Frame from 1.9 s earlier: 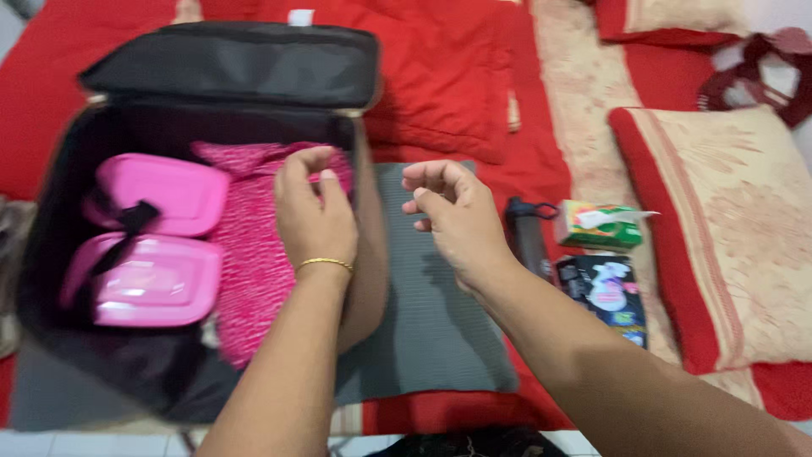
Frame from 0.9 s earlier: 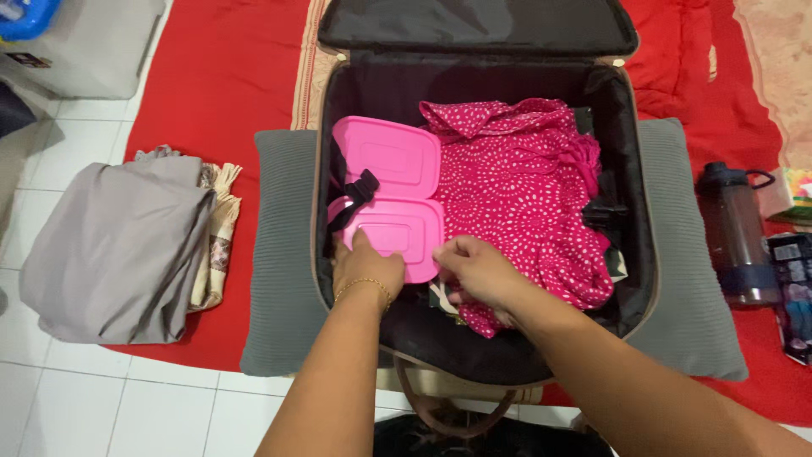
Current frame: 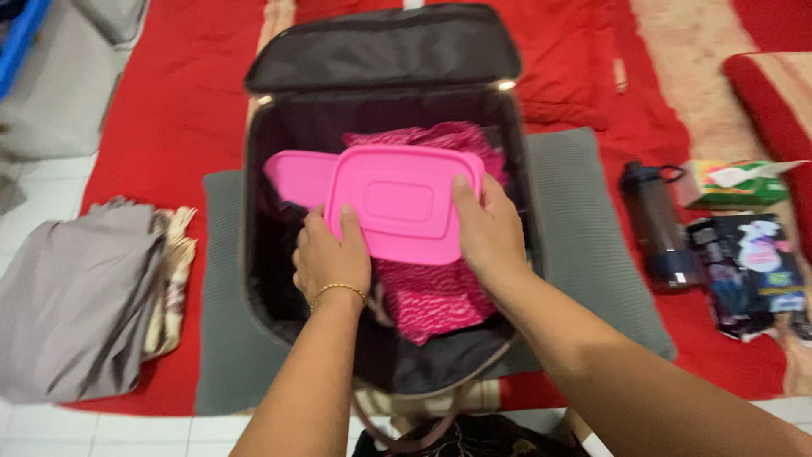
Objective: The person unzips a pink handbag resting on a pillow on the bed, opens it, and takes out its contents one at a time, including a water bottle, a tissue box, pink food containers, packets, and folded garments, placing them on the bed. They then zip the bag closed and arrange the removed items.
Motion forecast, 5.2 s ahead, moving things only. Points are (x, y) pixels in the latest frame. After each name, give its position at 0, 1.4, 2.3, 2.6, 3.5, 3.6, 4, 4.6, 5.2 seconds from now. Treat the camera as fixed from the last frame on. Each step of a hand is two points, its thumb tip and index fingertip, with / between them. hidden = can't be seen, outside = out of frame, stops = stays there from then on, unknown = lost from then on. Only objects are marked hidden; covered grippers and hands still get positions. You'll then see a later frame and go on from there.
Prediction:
pink food container: (403, 203) (678, 142) (638, 151) (641, 136) stops
pink food container: (302, 178) (302, 178) (302, 178) (302, 178) (302, 178) (302, 178) (302, 178) (369, 174) (569, 145)
left hand: (348, 212)/(321, 205) (624, 185)/(602, 152) (612, 194)/(589, 173) (612, 155)/(596, 132) (361, 230)/(344, 221) (346, 250)/(323, 238) (332, 253)/(302, 239) (321, 210)/(286, 215) (493, 151)/(477, 154)
right hand: (461, 181)/(457, 177) (707, 173)/(707, 163) (654, 174)/(662, 158) (636, 149)/(636, 127) (411, 213)/(399, 200) (386, 227)/(378, 216) (364, 213)/(358, 211) (433, 195)/(434, 189) (634, 170)/(628, 166)

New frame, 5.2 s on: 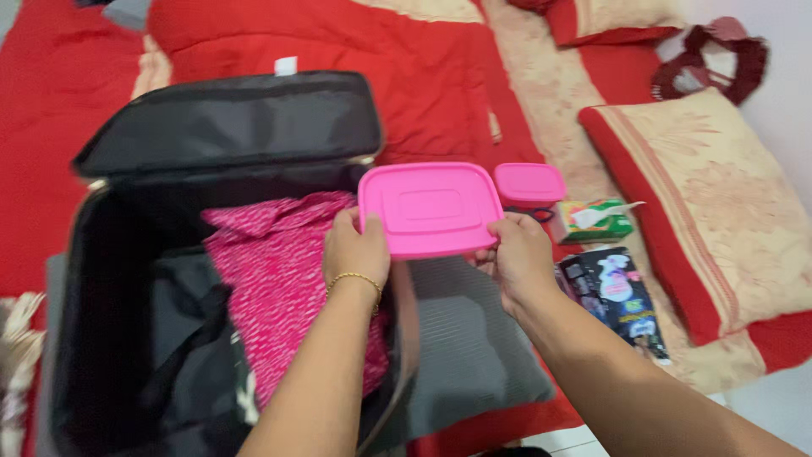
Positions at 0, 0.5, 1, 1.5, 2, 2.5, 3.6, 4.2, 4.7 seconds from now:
pink food container: (431, 209) (541, 192) (539, 193) (517, 189) (522, 163) stops
pink polka-dot garment: (289, 286) (289, 286) (289, 286) (289, 286) (289, 286) (289, 286) (301, 237) (701, 237) (769, 350)
left hand: (370, 214)/(360, 214) (496, 207)/(471, 178) (505, 224)/(493, 205) (509, 232)/(490, 202) (491, 198)/(473, 169) (304, 259)/(282, 242) (272, 219)/(296, 193) (536, 246)/(576, 208) (633, 256)/(623, 230)
right hand: (493, 225)/(489, 221) (583, 211)/(583, 205) (568, 215)/(576, 199) (540, 217)/(542, 200) (511, 188)/(519, 163) (375, 226)/(368, 199) (447, 221)/(400, 218) (704, 108)/(598, 104) (741, 253)/(686, 255)

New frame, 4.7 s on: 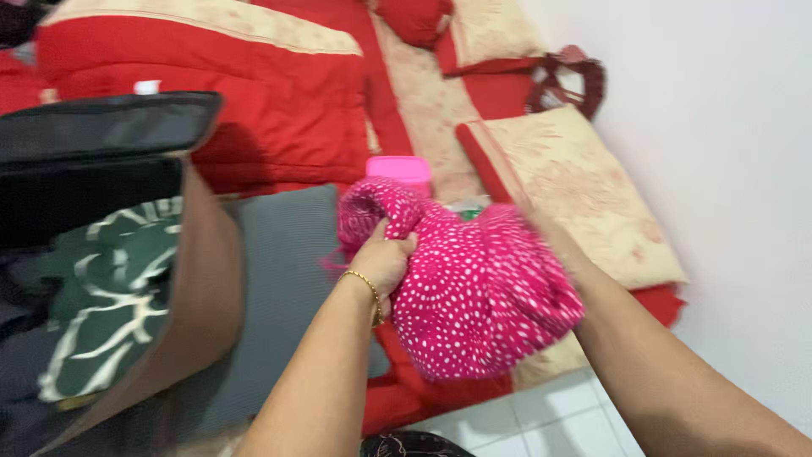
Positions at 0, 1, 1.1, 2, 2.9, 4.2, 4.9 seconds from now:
pink polka-dot garment: (469, 282) (636, 189) (610, 214) (597, 207) stops
dark green garment with white pattern: (112, 294) (112, 294) (112, 294) (112, 294) (100, 273) (140, 276) (102, 263)
left hand: (421, 230)/(424, 212) (597, 202)/(547, 181) (570, 219)/(519, 211) (290, 251)/(259, 235) (98, 346)/(95, 324) (184, 325)/(190, 293) (106, 232)/(169, 217)
right hand: (492, 219)/(463, 226) (720, 196)/(733, 176) (686, 223)/(707, 204) (353, 232)/(348, 208) (193, 295)/(215, 311) (191, 347)/(194, 327) (217, 199)/(156, 187)

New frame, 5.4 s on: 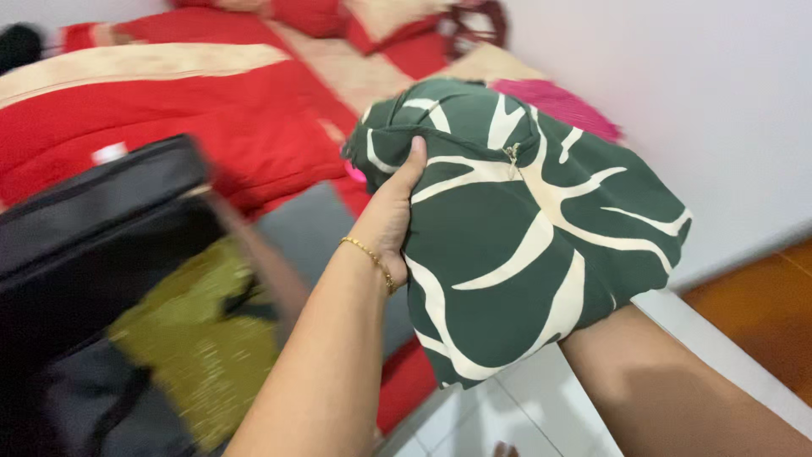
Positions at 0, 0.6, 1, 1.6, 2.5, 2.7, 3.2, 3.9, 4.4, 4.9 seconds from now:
dark green garment with white pattern: (514, 228) (745, 216) (687, 132) (580, 76) (526, 118) stops
olive speckled garment: (203, 336) (203, 336) (203, 336) (203, 336) (203, 336) (203, 336) (203, 336) (203, 336) (194, 334) (219, 333)
left hand: (421, 137)/(461, 161) (631, 163)/(632, 161) (603, 112)/(574, 118) (531, 91)/(493, 110) (414, 185)/(381, 212) (358, 237)/(326, 263) (165, 410)/(137, 428) (132, 384)/(113, 391) (218, 408)/(185, 417) (269, 408)/(253, 421)
right hand: (539, 173)/(485, 170) outside/(764, 139) (756, 98)/(700, 107) (620, 74)/(601, 75) (439, 139)/(424, 122) (387, 177)/(370, 157) (200, 311)/(184, 280) (177, 340)/(200, 317) (242, 340)/(279, 301) (264, 362)/(288, 318)

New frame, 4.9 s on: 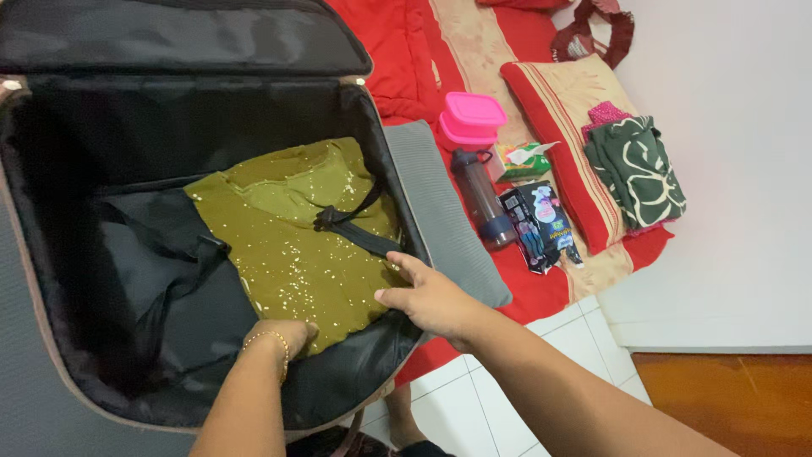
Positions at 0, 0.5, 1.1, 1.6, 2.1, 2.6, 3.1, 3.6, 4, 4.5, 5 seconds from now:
olive speckled garment: (302, 241) (305, 228) (275, 90) (541, 106) (790, 348) (767, 391) (729, 282) (698, 181) (590, 174) stops
left hand: (317, 328)/(285, 331) (314, 285)/(307, 287) (227, 89)/(237, 93) (365, 137)/(415, 138) (770, 201)/(777, 223) (719, 299)/(731, 314) (683, 220)/(690, 224) (679, 126)/(686, 132) (575, 181)/(558, 177) (509, 192)/(490, 185) (333, 311)/(302, 298)
right hand: (379, 296)/(389, 258) (376, 294)/(389, 266) (398, 181)/(380, 152) (508, 51)/(467, 9) outside/(804, 238) outside (809, 256)/(785, 232) (764, 140)/(740, 124) (670, 227)/(646, 233) (585, 164)/(573, 172) (442, 210)/(430, 224)

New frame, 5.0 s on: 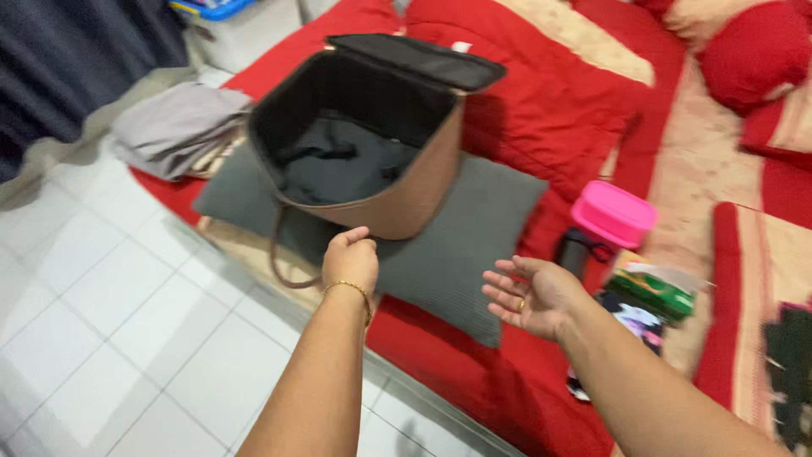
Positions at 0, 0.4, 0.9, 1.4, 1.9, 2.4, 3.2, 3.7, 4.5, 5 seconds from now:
pink handbag with black lining: (358, 146) (358, 146) (358, 146) (358, 146) (376, 176) (380, 166) (372, 164) (370, 165) (347, 152) (370, 161)
left hand: (373, 245)/(369, 230) (323, 224)/(322, 212) (358, 168)/(363, 161) (428, 176)/(432, 172) (416, 203)/(416, 204) (386, 131)/(397, 141) (345, 187)/(360, 203) (352, 214)/(368, 226) (313, 224)/(291, 241) (347, 224)/(352, 242)
right hand: (518, 261)/(501, 267) (462, 211)/(457, 215) (482, 153)/(483, 155) (534, 129)/(530, 137) (514, 127)/(513, 121) (510, 131)/(507, 123) (458, 204)/(504, 167) (384, 205)/(417, 159) (377, 221)/(374, 204) (401, 227)/(398, 209)

